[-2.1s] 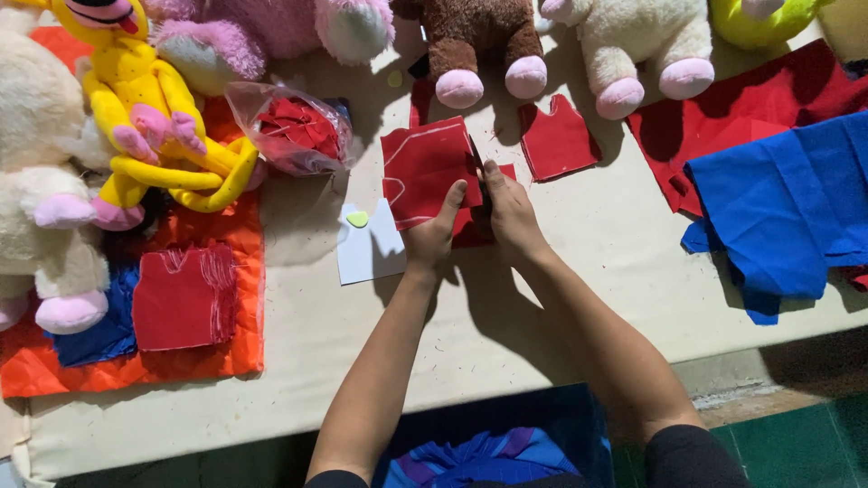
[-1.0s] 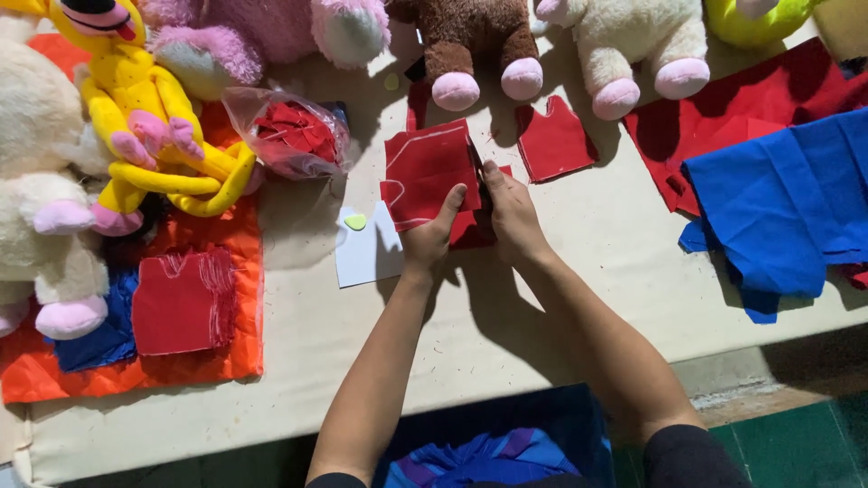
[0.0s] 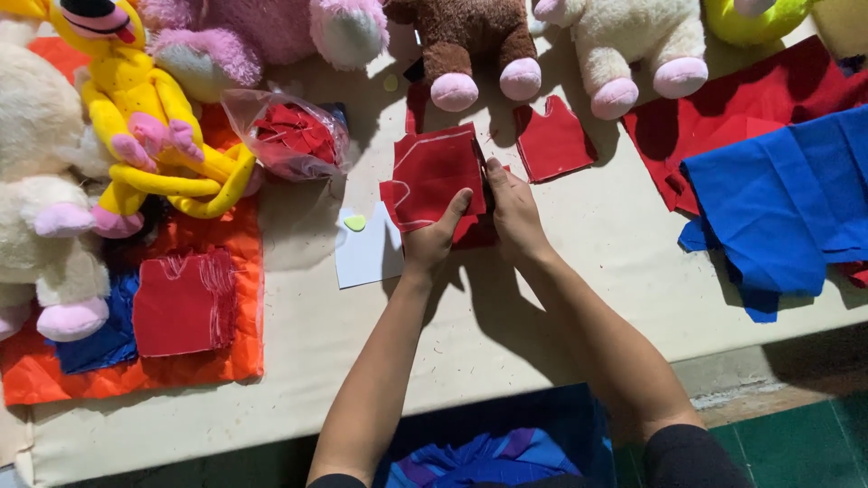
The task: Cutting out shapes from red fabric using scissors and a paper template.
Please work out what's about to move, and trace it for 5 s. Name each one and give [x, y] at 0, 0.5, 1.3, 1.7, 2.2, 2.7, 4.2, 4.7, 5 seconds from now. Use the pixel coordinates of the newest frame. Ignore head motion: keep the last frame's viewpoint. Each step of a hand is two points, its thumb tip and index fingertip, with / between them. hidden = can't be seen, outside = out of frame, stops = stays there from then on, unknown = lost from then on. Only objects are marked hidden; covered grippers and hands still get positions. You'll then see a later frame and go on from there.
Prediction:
red fabric piece with chalk outline: [438, 175] [442, 176] [444, 177] [434, 173] [441, 185] [449, 169] [433, 169] [394, 166] [402, 166]
small black scissors: [483, 163] [486, 163] [489, 162] [486, 158] [495, 156] [496, 154] [483, 157] [440, 192] [444, 186]
left hand: [472, 191]/[448, 168] [479, 193]/[453, 170] [485, 194]/[459, 174] [466, 188]/[442, 168] [442, 186]/[438, 168] [451, 180]/[437, 150] [431, 177]/[406, 142] [407, 175]/[382, 139] [422, 175]/[394, 140]
right hand: [492, 158]/[480, 191] [495, 153]/[480, 187] [497, 150]/[482, 184] [499, 152]/[483, 183] [473, 175]/[481, 182] [460, 165]/[473, 170] [469, 171]/[460, 169] [458, 189]/[438, 211] [458, 183]/[443, 209]

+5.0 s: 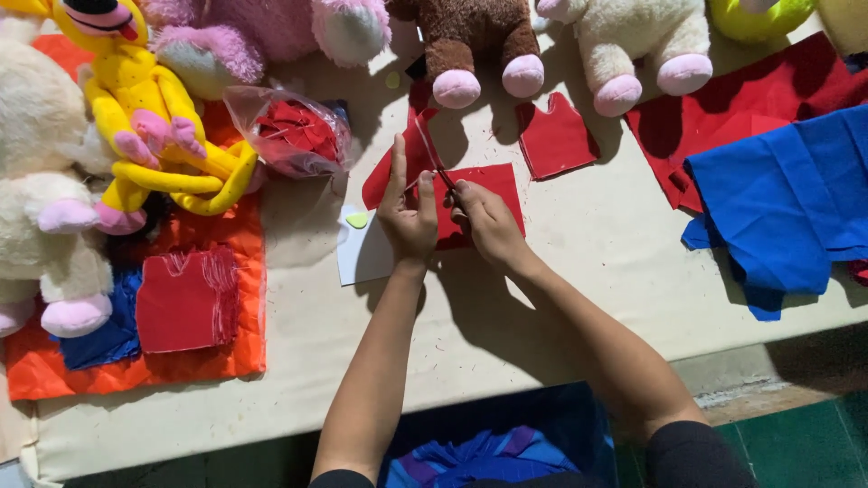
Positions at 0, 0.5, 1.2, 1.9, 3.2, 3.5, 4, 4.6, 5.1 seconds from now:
red fabric piece with chalk outline: [406, 163] [412, 166] [413, 166] [410, 155] [409, 145] [409, 144] [416, 144] stops
small black scissors: [448, 183] [449, 181] [450, 182] [451, 182] [453, 180] [453, 179] [457, 175] stops
left hand: [425, 172]/[397, 137] [433, 177]/[400, 140] [433, 175]/[403, 141] [437, 174]/[393, 137] [437, 175]/[384, 137] [438, 174]/[385, 134] [444, 176]/[392, 136] stops

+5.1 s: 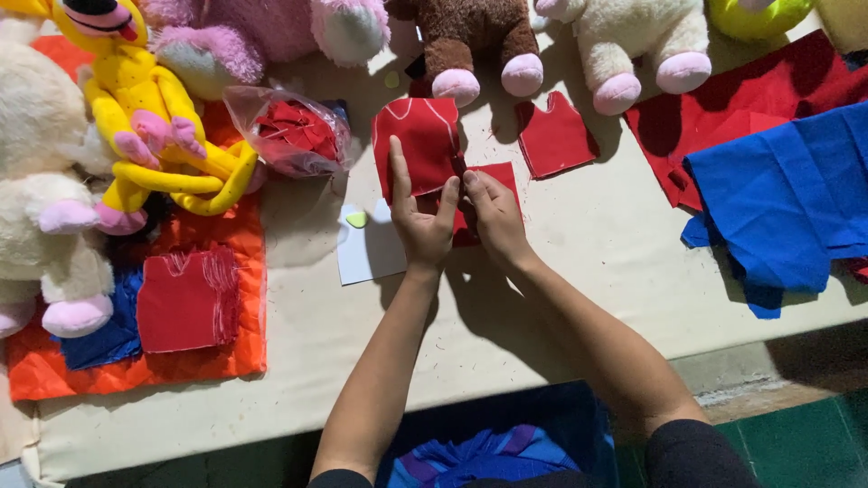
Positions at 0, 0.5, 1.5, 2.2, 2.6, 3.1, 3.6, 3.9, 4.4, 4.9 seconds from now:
red fabric piece with chalk outline: [418, 146] [417, 151] [429, 153] [433, 155] [438, 156] [446, 154] [446, 153] [444, 150] [441, 158] [440, 157]
small black scissors: [461, 171] [462, 168] [473, 160] [475, 160] [479, 157] stops
left hand: [450, 176]/[387, 136] [452, 178]/[386, 139] [467, 185]/[404, 140] [473, 187]/[410, 142] [480, 189]/[417, 143] [482, 194]/[422, 145] [480, 193]/[422, 142] [463, 187]/[424, 139] [447, 175]/[427, 150] [455, 182]/[416, 149]
right hand: [468, 171]/[459, 197] [467, 172]/[456, 196] [482, 167]/[469, 193] [486, 166]/[475, 192] [491, 165]/[477, 186] [495, 157]/[486, 184] [492, 152]/[482, 179] [497, 146]/[481, 174] [487, 149]/[476, 179] [490, 155]/[479, 183]

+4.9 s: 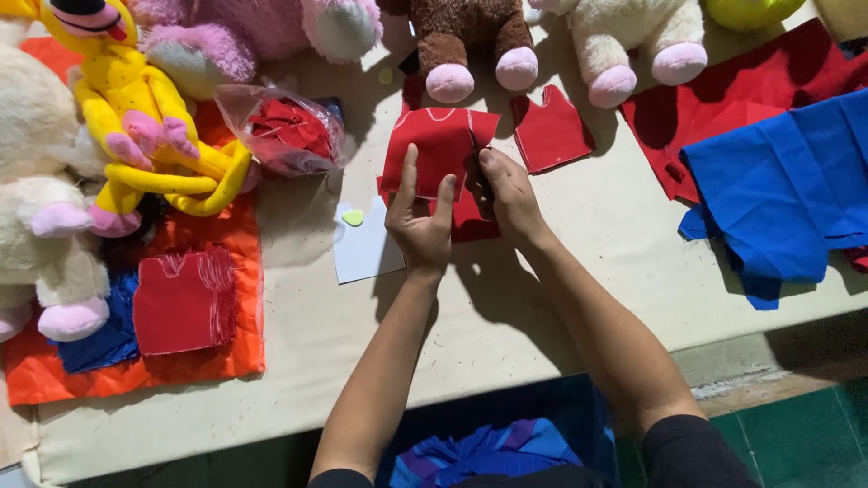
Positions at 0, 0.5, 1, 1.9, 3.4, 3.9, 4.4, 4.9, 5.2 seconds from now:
red fabric piece with chalk outline: [434, 153] [432, 154] [433, 153] [428, 186] [420, 174] [416, 172] [416, 169] [417, 166] [423, 164]
small black scissors: [476, 152] [472, 152] [474, 154] [465, 174] [465, 164] [475, 162] [475, 168] [492, 172] [468, 177]
thin red fabric strip: hidden hidden hidden hidden [457, 170] [467, 143] hidden hidden hidden
left hand: [450, 178]/[409, 145] [449, 181]/[406, 148] [449, 179]/[378, 140] [419, 166]/[404, 143] [422, 171]/[419, 153] [413, 170]/[410, 145] [425, 168]/[409, 140] [428, 166]/[410, 140] [435, 168]/[414, 141]
right hand: [484, 150]/[474, 179] [481, 151]/[474, 179] [481, 150]/[477, 178] [477, 173]/[460, 185] [452, 181]/[451, 164] [476, 176]/[465, 164] [483, 161]/[486, 191] [495, 163]/[495, 185] [473, 171]/[468, 194]

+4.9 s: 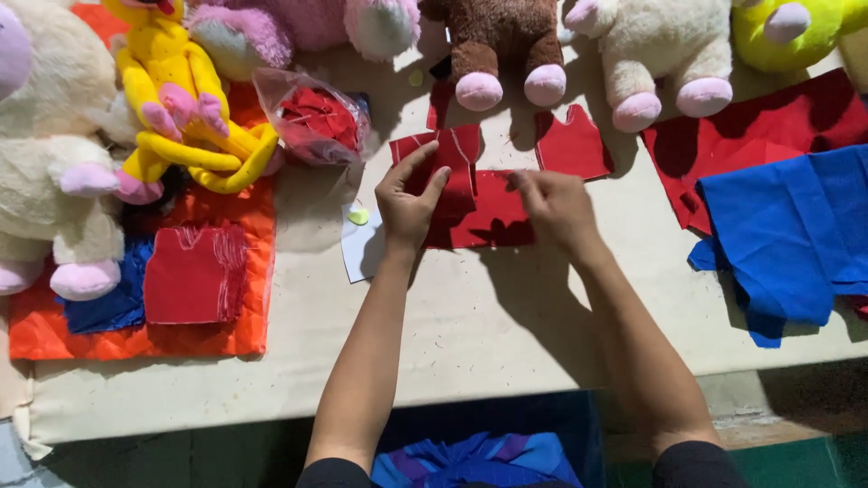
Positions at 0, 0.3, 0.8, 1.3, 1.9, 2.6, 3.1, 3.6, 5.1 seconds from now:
red fabric piece with chalk outline: [439, 168] [446, 167] [453, 173] [461, 175] [463, 175] [461, 175] [463, 177] [464, 178] [471, 182]
small black scissors: [511, 182] [487, 185] [495, 179] [498, 177] [497, 176] [494, 176] [500, 180] [497, 177] [500, 171]
left hand: [450, 169]/[435, 142] [456, 172]/[439, 144] [469, 176]/[452, 146] [476, 180]/[459, 149] [478, 182]/[460, 148] [475, 182]/[456, 145] [478, 185]/[459, 148] [479, 185]/[463, 148] [490, 192]/[471, 152]
right hand: [516, 173]/[513, 195] [492, 179]/[484, 201] [504, 173]/[498, 206] [504, 170]/[495, 198] [507, 171]/[497, 196] [505, 170]/[497, 198] [505, 173]/[500, 198] stops

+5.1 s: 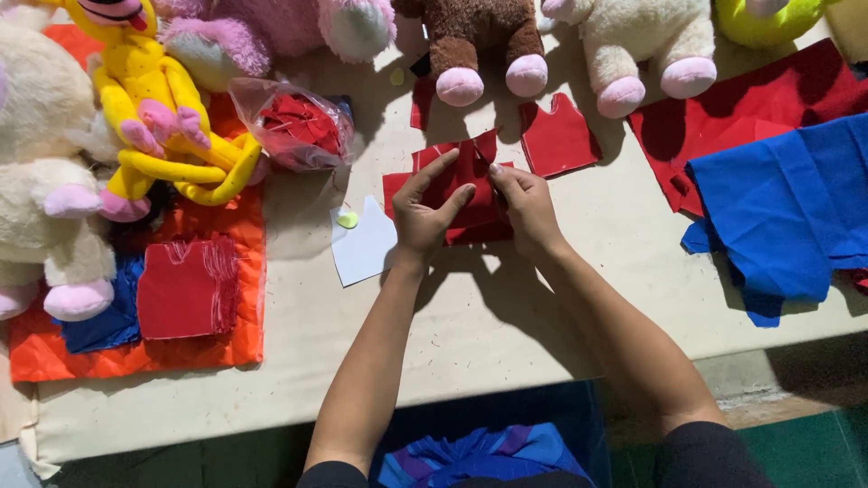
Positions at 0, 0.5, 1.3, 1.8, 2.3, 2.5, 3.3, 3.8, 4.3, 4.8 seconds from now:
red fabric piece with chalk outline: [456, 179] [458, 181] [461, 183] [467, 186] [466, 188] [466, 188] [420, 176] [413, 181] stops
small black scissors: [487, 165] [491, 164] [493, 163] [492, 157] [495, 154] [500, 151] [482, 183] [499, 164] [543, 137] [520, 163]
small red fabric scrap: hidden hidden hidden hidden hidden [484, 136] [481, 140] [471, 166] [449, 170] [389, 137]
left hand: [475, 187]/[454, 149] [477, 187]/[454, 145] [481, 190]/[459, 147] [489, 193]/[464, 150] [490, 195]/[466, 151] [489, 197]/[466, 153] [434, 174]/[418, 144] [469, 179]/[451, 143] [439, 172]/[447, 159] [384, 151]/[377, 142]
right hand: [496, 170]/[487, 188] [493, 167]/[482, 185] [496, 166]/[485, 186] [498, 157]/[487, 181] [498, 150]/[488, 176] [505, 153]/[495, 177] [482, 191]/[475, 166] [472, 177]/[485, 193] [524, 149]/[519, 143] [507, 159]/[504, 152]

